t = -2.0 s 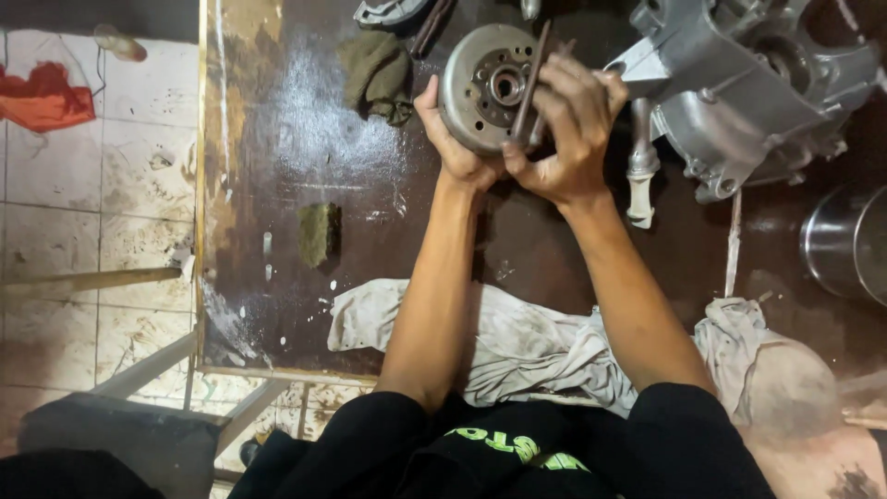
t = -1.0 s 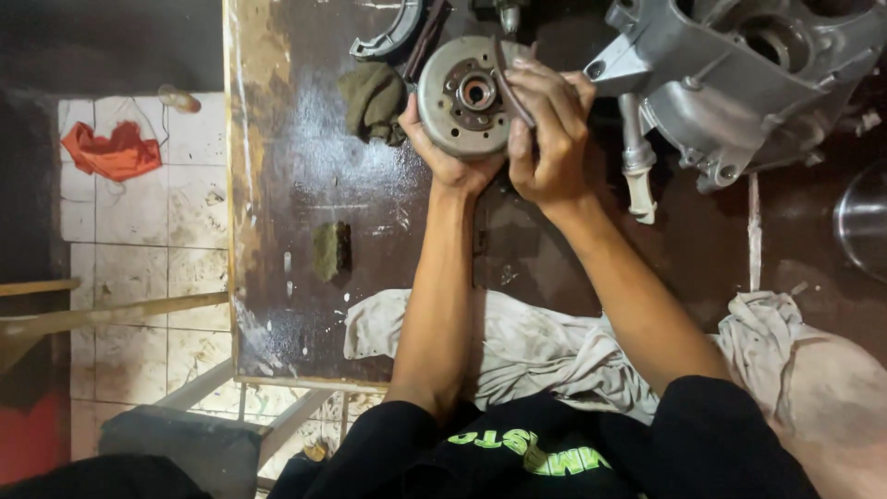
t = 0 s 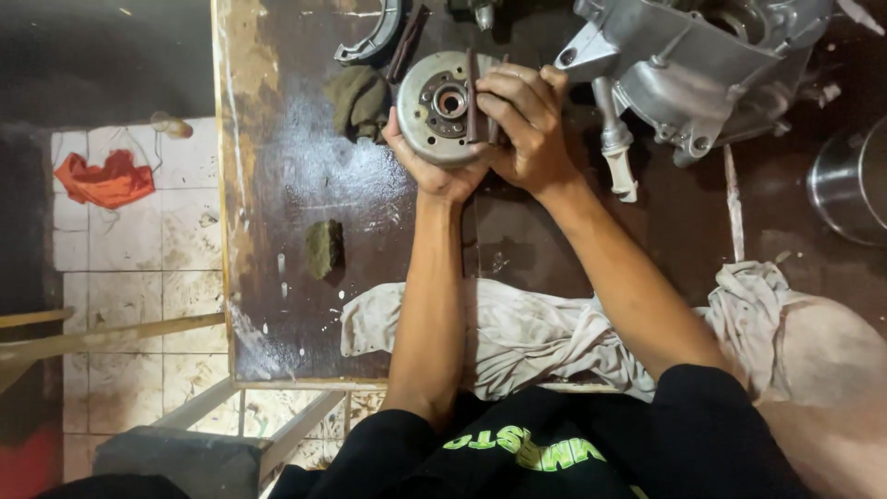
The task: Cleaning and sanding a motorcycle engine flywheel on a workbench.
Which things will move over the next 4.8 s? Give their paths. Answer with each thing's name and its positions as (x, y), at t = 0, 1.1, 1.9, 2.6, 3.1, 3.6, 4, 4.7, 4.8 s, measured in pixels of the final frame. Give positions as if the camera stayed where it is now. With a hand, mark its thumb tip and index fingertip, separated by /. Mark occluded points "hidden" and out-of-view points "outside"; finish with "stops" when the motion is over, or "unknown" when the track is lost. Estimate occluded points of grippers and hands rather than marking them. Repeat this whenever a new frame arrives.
round metal flywheel: (448, 107) (456, 83) (450, 83) (445, 85) (447, 87) (450, 81) (451, 86) (464, 65) (461, 67)
folded sandpaper sheet: (480, 97) (485, 50) (445, 71) (491, 66) (489, 85) (500, 96) (498, 100) (506, 84) (503, 85)
left hand: (393, 110)/(445, 73) (393, 99)/(431, 57) (390, 93)/(438, 57) (398, 97)/(439, 64) (421, 88)/(463, 70) (451, 97)/(429, 37) (450, 85)/(433, 35) (484, 74)/(461, 89) (481, 73)/(456, 89)
right hand: (464, 152)/(481, 99) (463, 100)/(488, 53) (450, 125)/(442, 97) (484, 59)/(494, 55) (473, 79)/(487, 37) (488, 84)/(486, 65) (486, 84)/(488, 74) (494, 66)/(499, 66) (491, 67)/(497, 68)

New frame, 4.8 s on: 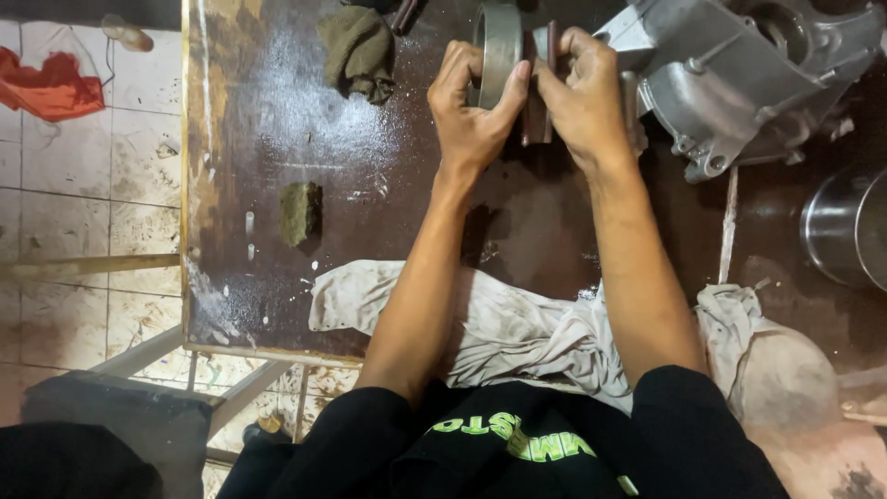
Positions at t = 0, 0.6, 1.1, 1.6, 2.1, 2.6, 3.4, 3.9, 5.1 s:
folded sandpaper sheet: (541, 80) (539, 76) (543, 81) (535, 89) (534, 79) (534, 83) (531, 80) (532, 59) (535, 59)
left hand: (521, 66)/(490, 80) (499, 60)/(486, 81) (498, 59)/(484, 88) (493, 56)/(479, 90) (492, 54)/(485, 89) (490, 57)/(483, 89) (488, 55)/(483, 91) (486, 52)/(476, 90) (490, 52)/(473, 92)
right hand: (531, 58)/(537, 61) (527, 57)/(526, 56) (532, 47)/(533, 61) (531, 66)/(536, 36) (532, 66)/(548, 44) (526, 87)/(535, 54) (525, 72)/(523, 57) (522, 62)/(527, 62) (528, 60)/(559, 21)

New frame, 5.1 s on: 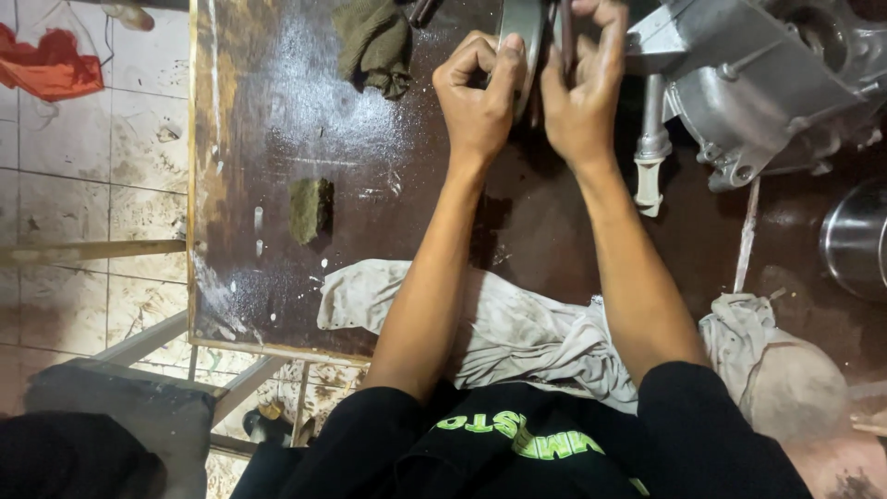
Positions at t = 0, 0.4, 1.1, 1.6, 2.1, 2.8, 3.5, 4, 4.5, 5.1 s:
round metal flywheel: (520, 50) (519, 52) (515, 52) (506, 48) (494, 50) (497, 48) stops
folded sandpaper sheet: (559, 49) (553, 55) (550, 64) (556, 65) (538, 48) (549, 46) (528, 61) (529, 64) (528, 82) (528, 89)
left hand: (513, 39)/(493, 81) (512, 39)/(494, 83) (510, 41)/(488, 83) (490, 35)/(481, 79) (517, 67)/(499, 33) (523, 47)/(501, 35) (495, 42)/(496, 50) (496, 38)/(492, 55) (494, 42)/(494, 55) (498, 43)/(492, 64)
right hand: (550, 49)/(587, 8) (547, 61)/(548, 40) (516, 124)/(550, 44) (544, 76)/(550, 37) (539, 65)/(537, 35) (549, 57)/(547, 38) (552, 62)/(541, 42) (550, 60)/(536, 44) (535, 65)/(526, 64) (533, 71)/(526, 72)

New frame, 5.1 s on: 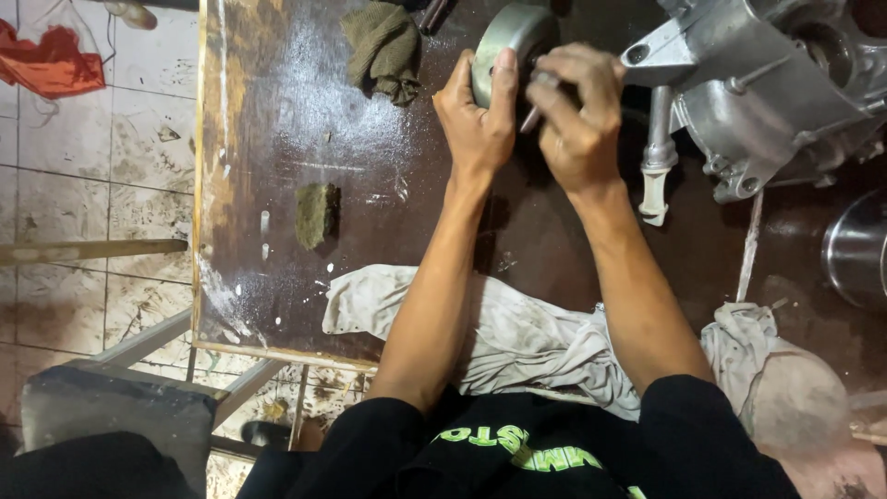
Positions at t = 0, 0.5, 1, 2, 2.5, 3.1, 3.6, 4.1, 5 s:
folded sandpaper sheet: (538, 100) (543, 83) (538, 99) (539, 103) (531, 88) (537, 80) (557, 51) (541, 49) hidden
right hand: (542, 82)/(536, 83) (571, 69)/(554, 55) (550, 72)/(542, 70) (533, 91)/(531, 86) (543, 66)/(545, 58) (565, 70)/(555, 55) (563, 72)/(565, 51) (556, 70)/(551, 53) unknown

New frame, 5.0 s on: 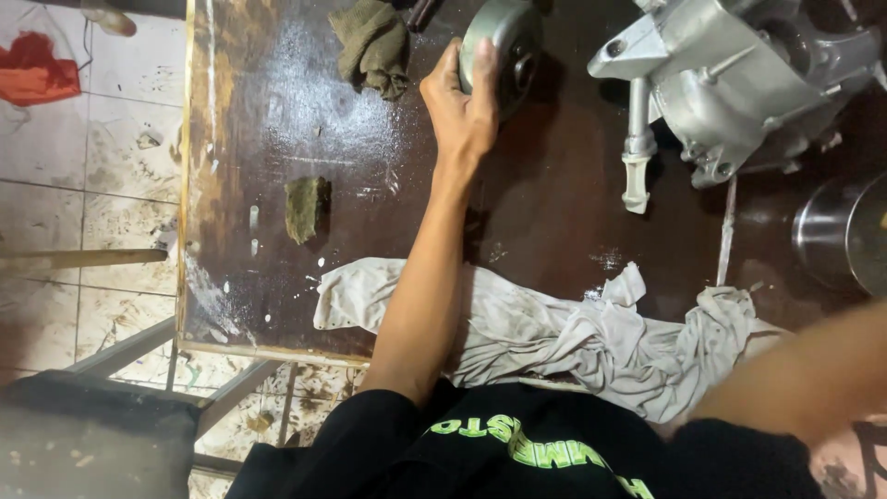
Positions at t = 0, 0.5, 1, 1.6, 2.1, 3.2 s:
round metal flywheel: (502, 57) (518, 54) (512, 59) (505, 45) (501, 34) (507, 47)
left hand: (484, 38)/(488, 51) (469, 42)/(486, 85) (460, 39)/(478, 81) (453, 39)/(473, 83) (457, 31)/(477, 71) (475, 30)/(485, 81)

